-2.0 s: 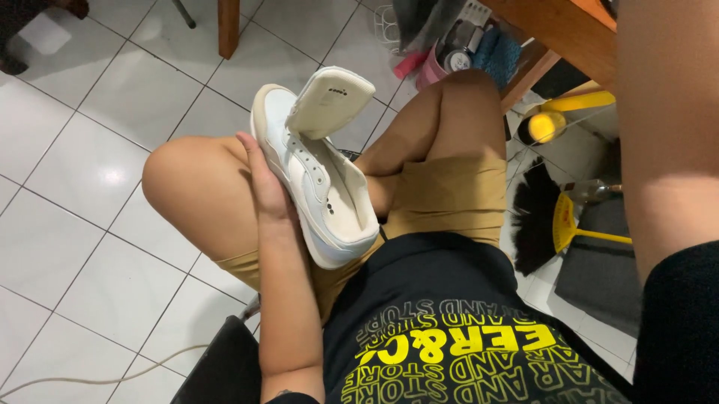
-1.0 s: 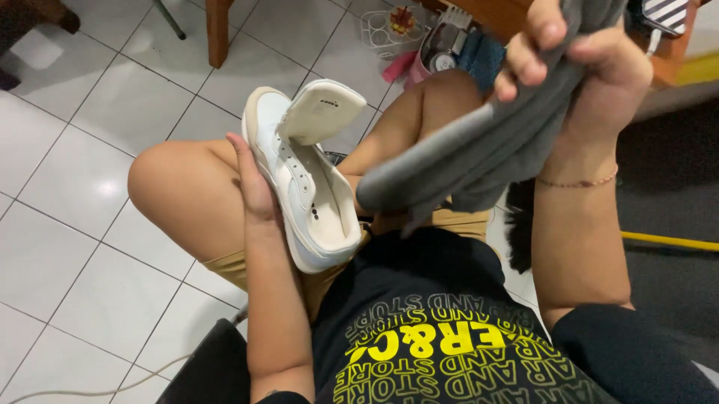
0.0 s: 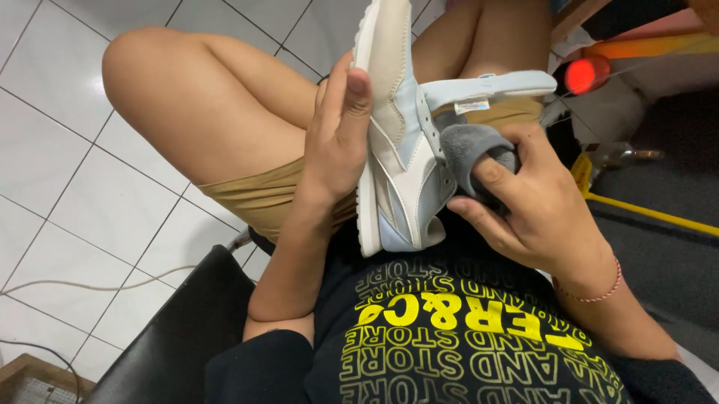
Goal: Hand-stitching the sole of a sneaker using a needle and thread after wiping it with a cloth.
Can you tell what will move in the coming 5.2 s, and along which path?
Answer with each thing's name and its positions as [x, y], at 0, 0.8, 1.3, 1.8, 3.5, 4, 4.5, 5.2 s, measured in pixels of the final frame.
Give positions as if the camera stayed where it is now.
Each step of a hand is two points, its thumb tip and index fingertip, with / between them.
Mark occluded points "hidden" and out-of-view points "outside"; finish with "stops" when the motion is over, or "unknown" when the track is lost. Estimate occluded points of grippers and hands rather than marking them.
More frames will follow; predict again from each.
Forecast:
white and light blue sneaker: [400, 129] [403, 129] [408, 130] [412, 129] [368, 133] [380, 142] [304, 296] [287, 345]
gray cloth: [474, 155] [462, 176] [463, 166] [456, 166] [355, 209] stops
thin metal hooked needle tool: hidden hidden hidden hidden hidden hidden outside [341, 163]
left hand: [354, 73]/[381, 55] [364, 80]/[368, 51] [375, 84]/[369, 50] [381, 86]/[371, 49] [334, 59]/[405, 71] outside/[435, 76] [201, 179]/[322, 143] [205, 250]/[295, 216]
right hand: [453, 204]/[469, 155] [421, 227]/[433, 201] [413, 217]/[430, 191] [407, 232]/[431, 187] unknown

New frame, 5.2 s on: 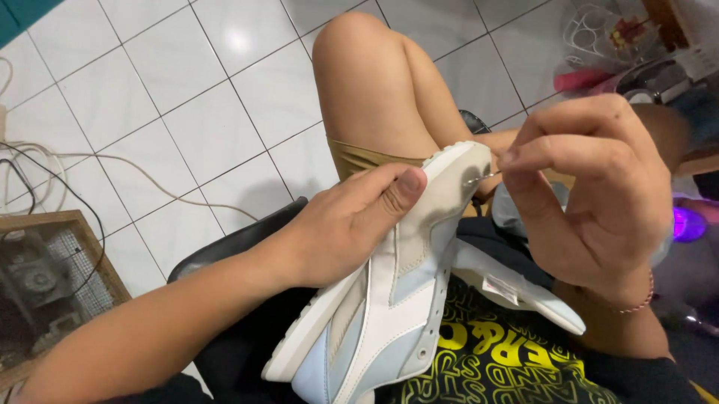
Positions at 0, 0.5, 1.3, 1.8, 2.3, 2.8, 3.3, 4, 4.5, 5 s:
thin metal hooked needle tool: [550, 158] [572, 205] [568, 202] [573, 200] [565, 205] [559, 206] stops
left hand: [418, 171]/[436, 194] [422, 197]/[432, 171] [424, 198]/[432, 173] [424, 199]/[440, 180] [423, 198]/[439, 182] [421, 196]/[440, 185] [422, 198]/[439, 187] [421, 198]/[440, 187] [420, 200]/[432, 176] [421, 200]/[435, 176]
right hand: [510, 150]/[520, 156] [543, 215]/[530, 216] [544, 212]/[524, 212] [539, 209]/[515, 216] [535, 212]/[513, 219] [526, 220]/[515, 216] [521, 225]/[512, 218] [521, 222]/[511, 215] [522, 216]/[518, 212] [518, 212]/[512, 209]

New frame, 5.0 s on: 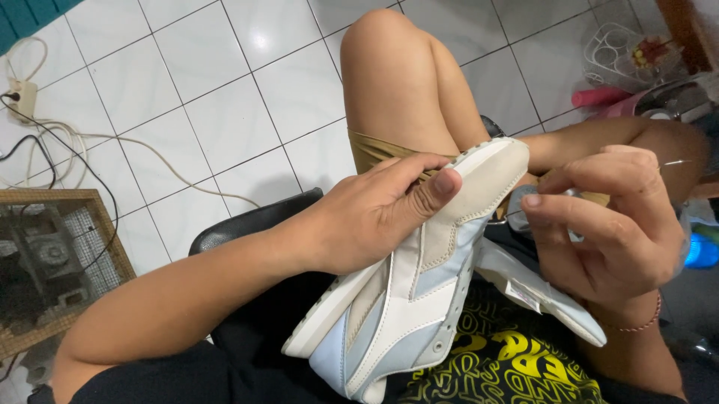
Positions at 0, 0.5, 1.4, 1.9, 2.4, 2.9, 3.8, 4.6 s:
thin metal hooked needle tool: [580, 193] [579, 194] [558, 210] [554, 212] [553, 211] [553, 213] [558, 215] [568, 200]
right hand: [539, 202]/[534, 198] [538, 202]/[533, 198] [519, 236]/[493, 246] [522, 238]/[483, 242] [514, 241]/[483, 243] [516, 239]/[482, 244] [543, 236]/[517, 232] [542, 212]/[530, 211]

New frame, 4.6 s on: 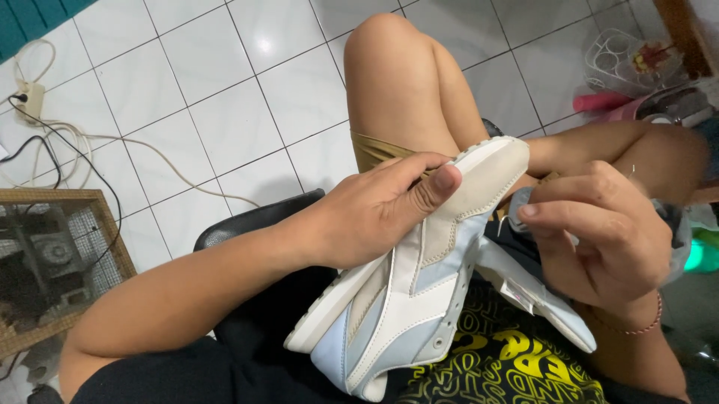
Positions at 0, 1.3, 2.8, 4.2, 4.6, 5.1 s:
left hand: [453, 170]/[461, 179] [453, 172]/[457, 168] [454, 172]/[456, 164] stops
right hand: [541, 210]/[529, 209] [530, 210]/[527, 204] stops

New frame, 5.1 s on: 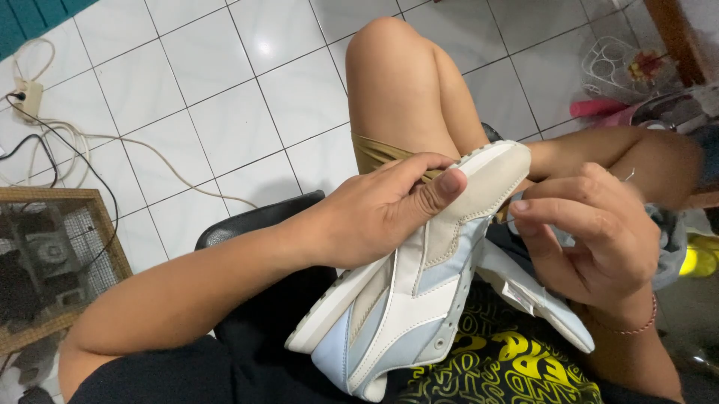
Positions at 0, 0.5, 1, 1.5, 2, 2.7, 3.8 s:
thin metal hooked needle tool: [562, 198] [561, 198] [561, 198] [561, 198] [560, 200] [548, 214] [546, 215]
right hand: [524, 211]/[525, 203] [522, 211]/[523, 203] [525, 213]/[522, 204] [524, 214]/[521, 205] [521, 215]/[518, 206] [517, 251]/[489, 244] [516, 246]/[484, 244]

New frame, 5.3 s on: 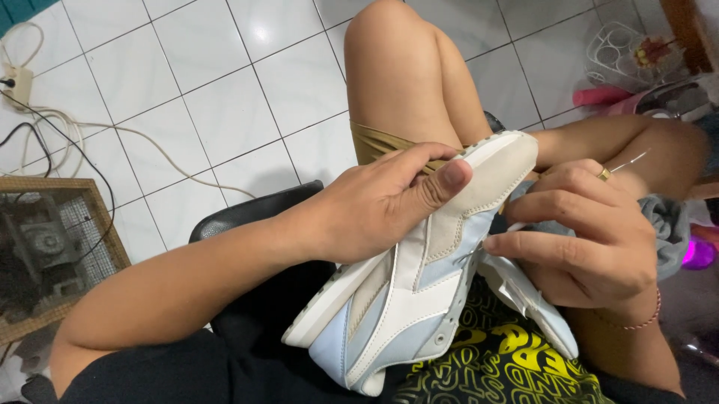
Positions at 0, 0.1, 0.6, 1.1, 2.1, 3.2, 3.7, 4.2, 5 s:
right hand: [525, 241]/[489, 238] [522, 237]/[488, 237] [529, 233]/[490, 236] [518, 238]/[485, 238] [519, 239]/[488, 240] [516, 233]/[495, 232] [514, 232]/[495, 226] stops

